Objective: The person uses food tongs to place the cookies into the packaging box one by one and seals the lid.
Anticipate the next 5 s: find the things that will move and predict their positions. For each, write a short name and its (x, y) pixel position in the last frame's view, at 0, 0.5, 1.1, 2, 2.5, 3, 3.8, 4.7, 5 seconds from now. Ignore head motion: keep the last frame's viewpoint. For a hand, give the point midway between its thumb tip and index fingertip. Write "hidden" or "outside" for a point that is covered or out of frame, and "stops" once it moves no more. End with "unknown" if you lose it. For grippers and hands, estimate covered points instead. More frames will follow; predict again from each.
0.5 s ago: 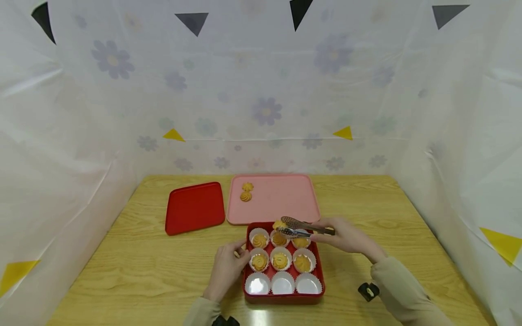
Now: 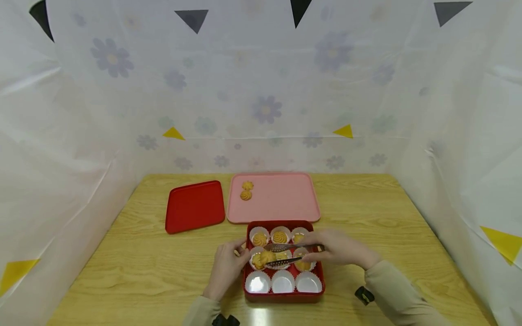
metal food tongs: (292, 254) (285, 267) (282, 271) (282, 272) (281, 271) (287, 258) (290, 236) (284, 208) (280, 199)
golden swirl cookie: (267, 257) (261, 274) (260, 279) (259, 282) stops
right hand: (301, 255) (293, 266) (290, 270) (289, 271) (291, 268) (296, 262) (296, 241) (290, 217) (285, 209)

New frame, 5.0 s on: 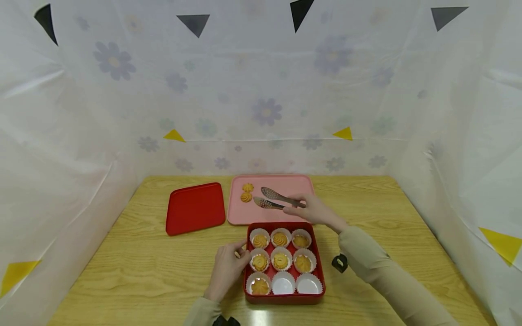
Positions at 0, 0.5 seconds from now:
metal food tongs: (280, 200) (271, 194)

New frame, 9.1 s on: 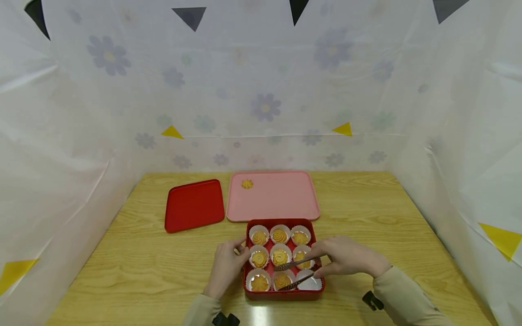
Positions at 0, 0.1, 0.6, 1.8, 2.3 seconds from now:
metal food tongs: (302, 271) (302, 271) (300, 261) (293, 219) (279, 194)
right hand: (310, 270) (311, 269) (307, 261) (300, 224) (286, 205)

